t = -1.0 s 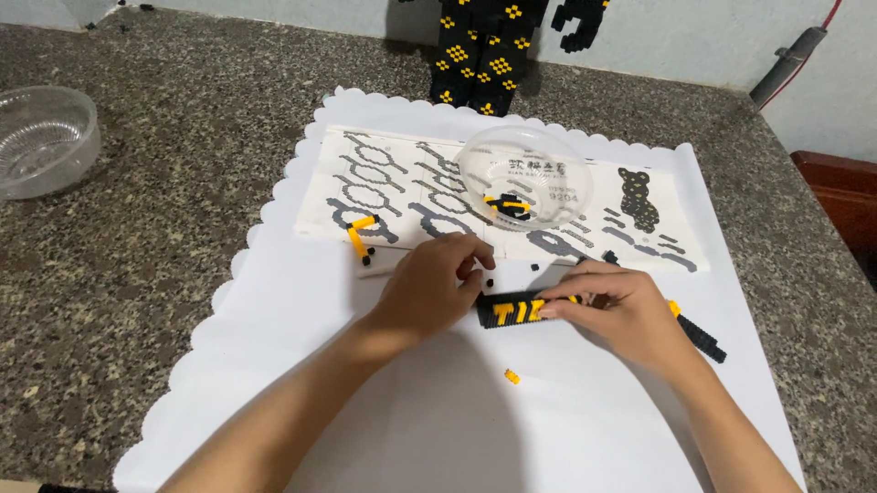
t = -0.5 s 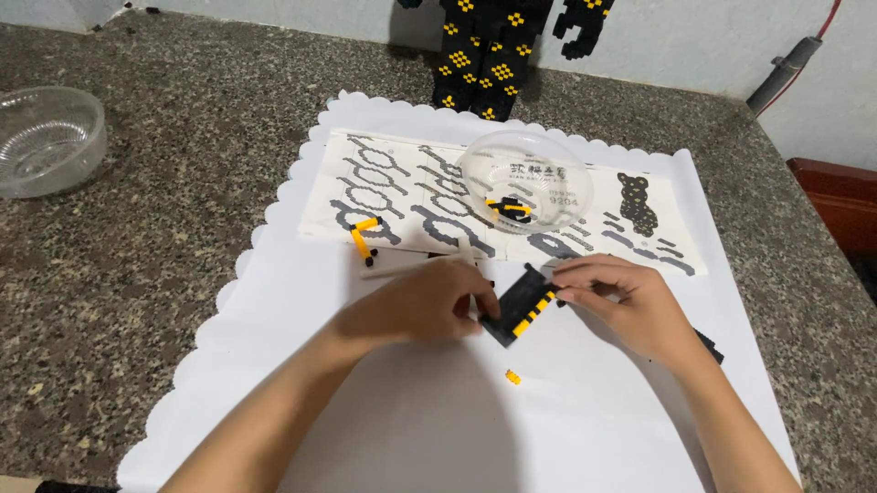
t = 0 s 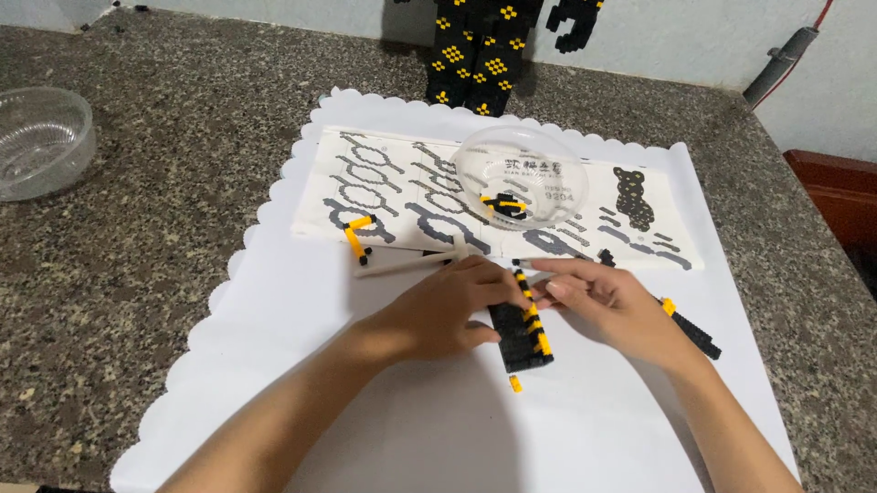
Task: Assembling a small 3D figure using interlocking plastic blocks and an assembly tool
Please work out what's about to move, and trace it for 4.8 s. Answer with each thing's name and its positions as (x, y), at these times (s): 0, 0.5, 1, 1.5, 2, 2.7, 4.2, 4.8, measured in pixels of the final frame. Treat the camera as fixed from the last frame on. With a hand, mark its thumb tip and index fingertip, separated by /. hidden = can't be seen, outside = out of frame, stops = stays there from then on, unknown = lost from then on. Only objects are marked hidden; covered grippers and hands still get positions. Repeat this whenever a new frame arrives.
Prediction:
black block plaque with yellow letters: (519, 329) (489, 307) (484, 310) (485, 298) (482, 302) (478, 308) (481, 312) (525, 300)
long black block sword with yellow band: (663, 310) (606, 280) (628, 287) (600, 332) (575, 341) (610, 311) (636, 296) (636, 296)
tiny black block: (517, 262) (517, 262) (517, 262) (517, 262) (517, 262) (517, 262) (517, 262) (499, 269)
left hand: (498, 338)/(519, 307) (507, 322)/(481, 284) (497, 288)/(494, 264) (523, 296)/(523, 284) (542, 322)/(548, 314) (493, 257)/(488, 262) (481, 239)/(499, 223) (503, 279)/(507, 271)
right hand: (545, 293)/(524, 270) (588, 251)/(581, 238) (578, 294)/(596, 242) (559, 321)/(559, 250) (537, 344)/(547, 252) (589, 279)/(578, 278) (501, 344)/(495, 327) (515, 341)/(526, 320)

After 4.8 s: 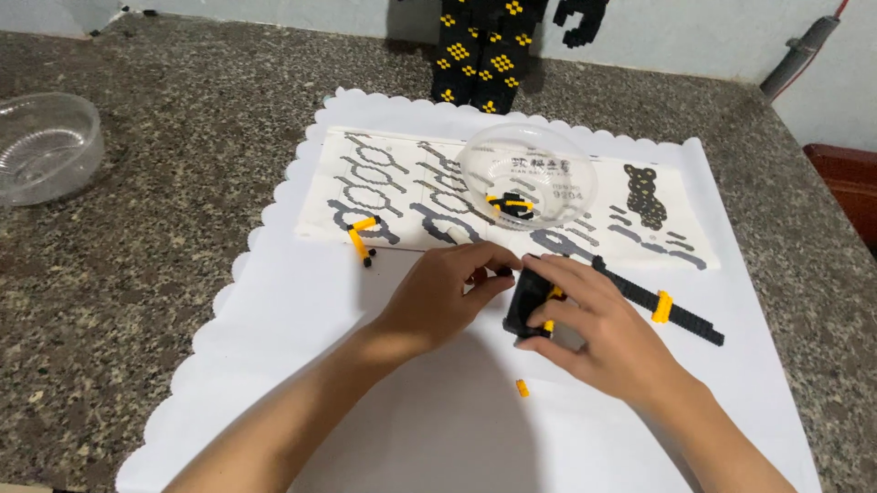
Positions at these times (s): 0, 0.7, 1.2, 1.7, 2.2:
left hand: (508, 281)/(513, 273) (527, 333)/(533, 328) (531, 334)/(528, 325) (532, 336)/(517, 334) (532, 335)/(516, 333)
right hand: (521, 344)/(532, 323) (535, 354)/(527, 271) (535, 353)/(527, 275) (544, 348)/(526, 275) (542, 349)/(523, 276)

